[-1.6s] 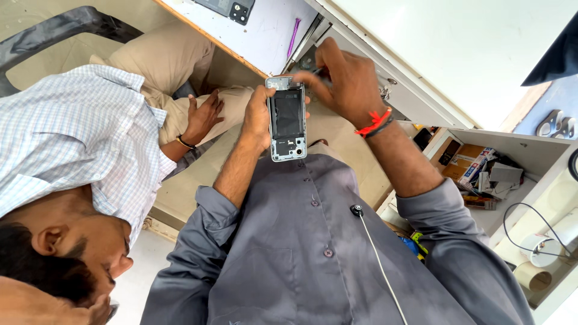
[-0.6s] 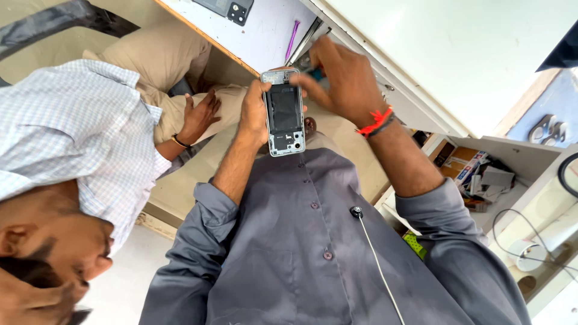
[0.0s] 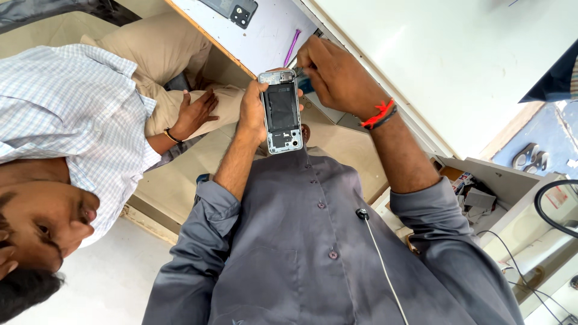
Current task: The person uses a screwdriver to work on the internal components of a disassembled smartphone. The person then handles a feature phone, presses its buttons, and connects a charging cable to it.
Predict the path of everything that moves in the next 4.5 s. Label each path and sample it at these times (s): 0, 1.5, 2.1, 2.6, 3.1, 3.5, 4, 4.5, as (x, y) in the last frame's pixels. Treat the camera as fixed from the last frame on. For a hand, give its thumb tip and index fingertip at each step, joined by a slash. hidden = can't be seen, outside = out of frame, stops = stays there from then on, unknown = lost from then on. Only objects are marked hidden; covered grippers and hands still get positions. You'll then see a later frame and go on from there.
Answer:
disassembled smartphone: (281, 111) (269, 103) (264, 99) (247, 91) (231, 72) (225, 37) (224, 31) (225, 30)
red-capped screwdriver: (299, 69) (284, 60) (286, 54) (301, 57) (319, 71) (252, 42) (239, 32) (234, 24)
left hand: (265, 82)/(289, 70) (252, 77)/(276, 69) (247, 74)/(269, 63) (226, 69)/(244, 62) (226, 48)/(211, 36) (234, 46)/(216, 30) (234, 43)/(214, 33) (236, 42)/(212, 34)
right hand: (315, 71)/(309, 60) (292, 59)/(280, 52) (285, 53)/(284, 41) (299, 57)/(305, 43) (317, 80)/(326, 57) (249, 44)/(242, 23) (238, 33)/(228, 11) (236, 32)/(222, 10)

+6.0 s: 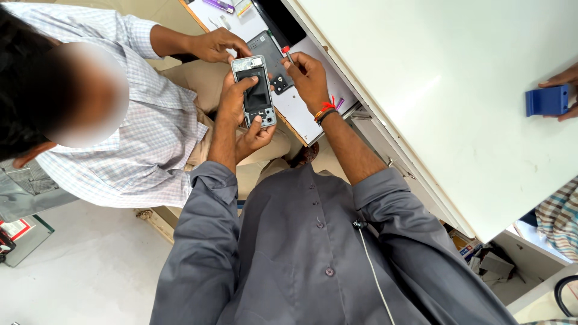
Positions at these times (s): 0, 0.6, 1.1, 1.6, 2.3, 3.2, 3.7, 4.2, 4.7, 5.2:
disassembled smartphone: (254, 91) (249, 89) (236, 94) (231, 89) (231, 89) (231, 89) (231, 89) (231, 89) hidden hidden
red-capped screwdriver: (291, 60) (318, 99) (319, 102) (319, 101) hidden hidden (245, 42) hidden hidden hidden
black feature phone: hidden hidden hidden hidden hidden hidden hidden hidden (498, 268) (481, 268)
left hand: (255, 78)/(255, 66) (247, 90)/(238, 80) (245, 118)/(235, 105) (258, 165)/(260, 160) (267, 175)/(267, 171) (272, 180)/(270, 178) (274, 179)/(271, 177) (289, 176)/(288, 186) (321, 165)/(321, 168) (307, 185)/(300, 182)
right hand: (286, 63)/(282, 64) (313, 92)/(318, 96) (314, 94)/(322, 95) (319, 89)/(323, 91) (290, 161)/(288, 159) (307, 174)/(305, 174) (311, 180)/(309, 179) (333, 183)/(333, 182) (344, 230)/(340, 229) (487, 275)/(506, 301)

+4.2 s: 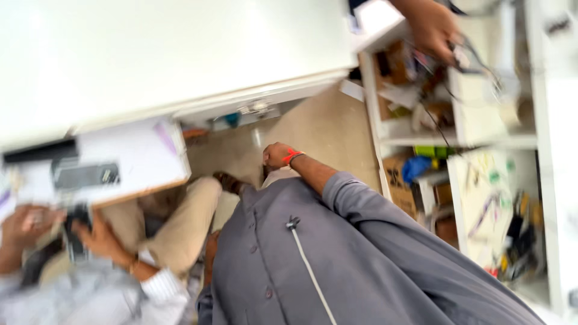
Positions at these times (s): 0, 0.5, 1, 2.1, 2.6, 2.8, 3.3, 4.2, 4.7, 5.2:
black feature phone: hidden (409, 59) (402, 73) (451, 105) (449, 112) (449, 109) (445, 105) (439, 103) (434, 102) (432, 102)
charging cable with blue plug: hidden (405, 38) (405, 38) (427, 111) (428, 125) (428, 123) (426, 123) (421, 119) (417, 119) (414, 119)
left hand: (226, 211)/(237, 214) (234, 172)/(238, 172) (253, 188)/(249, 192) (469, 86)/(471, 72) (460, 113)/(456, 116) (461, 113)/(457, 115) (453, 112)/(452, 113) (445, 113)/(444, 110) (440, 111)/(438, 112) (436, 111)/(431, 109)
right hand: (263, 163)/(263, 162) (310, 175)/(309, 178) (396, 85)/(428, 80) (525, 100)/(495, 71) (522, 106)/(494, 79) (522, 102)/(495, 77) (520, 94)/(486, 72) (507, 93)/(477, 74) (502, 93)/(472, 75) (499, 92)/(471, 73)

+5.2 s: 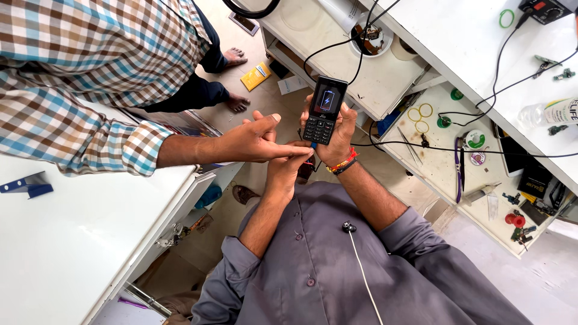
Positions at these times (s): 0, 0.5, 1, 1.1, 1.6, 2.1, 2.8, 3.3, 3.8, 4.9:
black feature phone: (324, 110) (333, 98) (342, 112) (340, 113) (334, 121) (334, 122) (334, 123) (335, 123) (335, 124) (342, 123)
charging cable with blue plug: (314, 146) (317, 135) (326, 148) (325, 148) (322, 156) (319, 156) (319, 156) (319, 156) (319, 156) (328, 154)
left hand: (310, 151)/(309, 145) (314, 146)/(307, 138) (321, 161)/(318, 157) (320, 160)/(318, 157) (323, 155)/(322, 153) (320, 154)/(320, 155) (320, 154)/(321, 156) (321, 154)/(322, 156) (321, 154)/(322, 156) (317, 151)/(349, 123)
right hand: (347, 104)/(312, 97) (355, 97)/(322, 88) (363, 107)/(339, 93) (362, 108)/(336, 94) (356, 115)/(327, 103) (355, 117)/(324, 106) (354, 117)/(324, 108) (355, 117)/(325, 107) (356, 118)/(327, 107) (360, 123)/(342, 111)

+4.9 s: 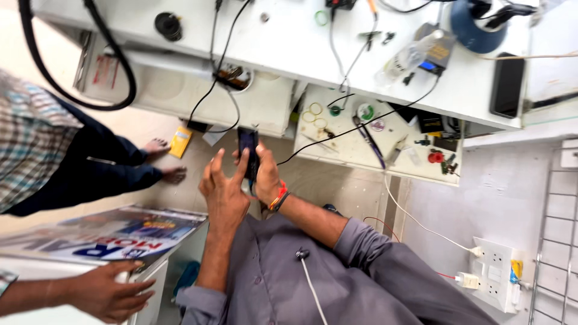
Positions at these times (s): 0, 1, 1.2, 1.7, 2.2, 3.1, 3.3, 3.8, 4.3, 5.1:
black feature phone: (248, 153) (256, 164) (252, 165) (247, 162) (245, 158) (237, 154) (239, 154) (237, 155) (238, 154) (256, 128)
charging cable with blue plug: (251, 185) (254, 194) (251, 193) (249, 190) (250, 187) (245, 183) (246, 184) (245, 184) (247, 183) (261, 161)
left hand: (238, 188)/(247, 153) (249, 196)/(235, 184) (251, 191)/(255, 191) (249, 186)/(254, 187) (250, 184)/(253, 184) (247, 182)/(250, 184) (247, 183)/(249, 183) (246, 183)/(249, 183) (248, 182)/(251, 182) (261, 159)/(264, 164)
right hand: (262, 146)/(243, 144) (270, 151)/(245, 148) (266, 154)/(243, 149) (262, 145)/(234, 145) (259, 140)/(232, 142) (253, 135)/(224, 138) (253, 135)/(223, 139) (250, 135)/(221, 139) (252, 134)/(223, 137) (275, 109)/(242, 113)

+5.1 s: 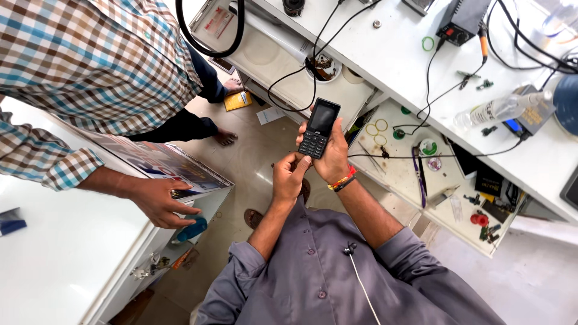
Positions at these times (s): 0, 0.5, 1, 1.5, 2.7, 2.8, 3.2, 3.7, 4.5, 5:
black feature phone: (319, 128) (316, 122) (284, 125) (255, 143) (247, 142) (247, 142) (243, 142) (241, 145) (237, 144) (249, 166)
charging cable with blue plug: (308, 160) (306, 155) (287, 146) (266, 158) (263, 158) (263, 157) (262, 159) (261, 161) (257, 161) (261, 184)
left hand: (309, 159)/(309, 164) (308, 153)/(311, 156) (283, 143)/(292, 145) (264, 156)/(272, 156) (258, 156)/(269, 152) (258, 155)/(269, 152) (257, 156)/(267, 154) (256, 158)/(265, 157) (251, 159)/(261, 158) (257, 184)/(263, 182)
right hand: (345, 118)/(312, 109) (335, 108)/(308, 107) (277, 128)/(271, 109) (261, 160)/(238, 121) (256, 160)/(235, 124) (255, 160)/(233, 124) (251, 160)/(229, 124) (251, 164)/(227, 128) (248, 163)/(223, 125) (255, 186)/(235, 145)

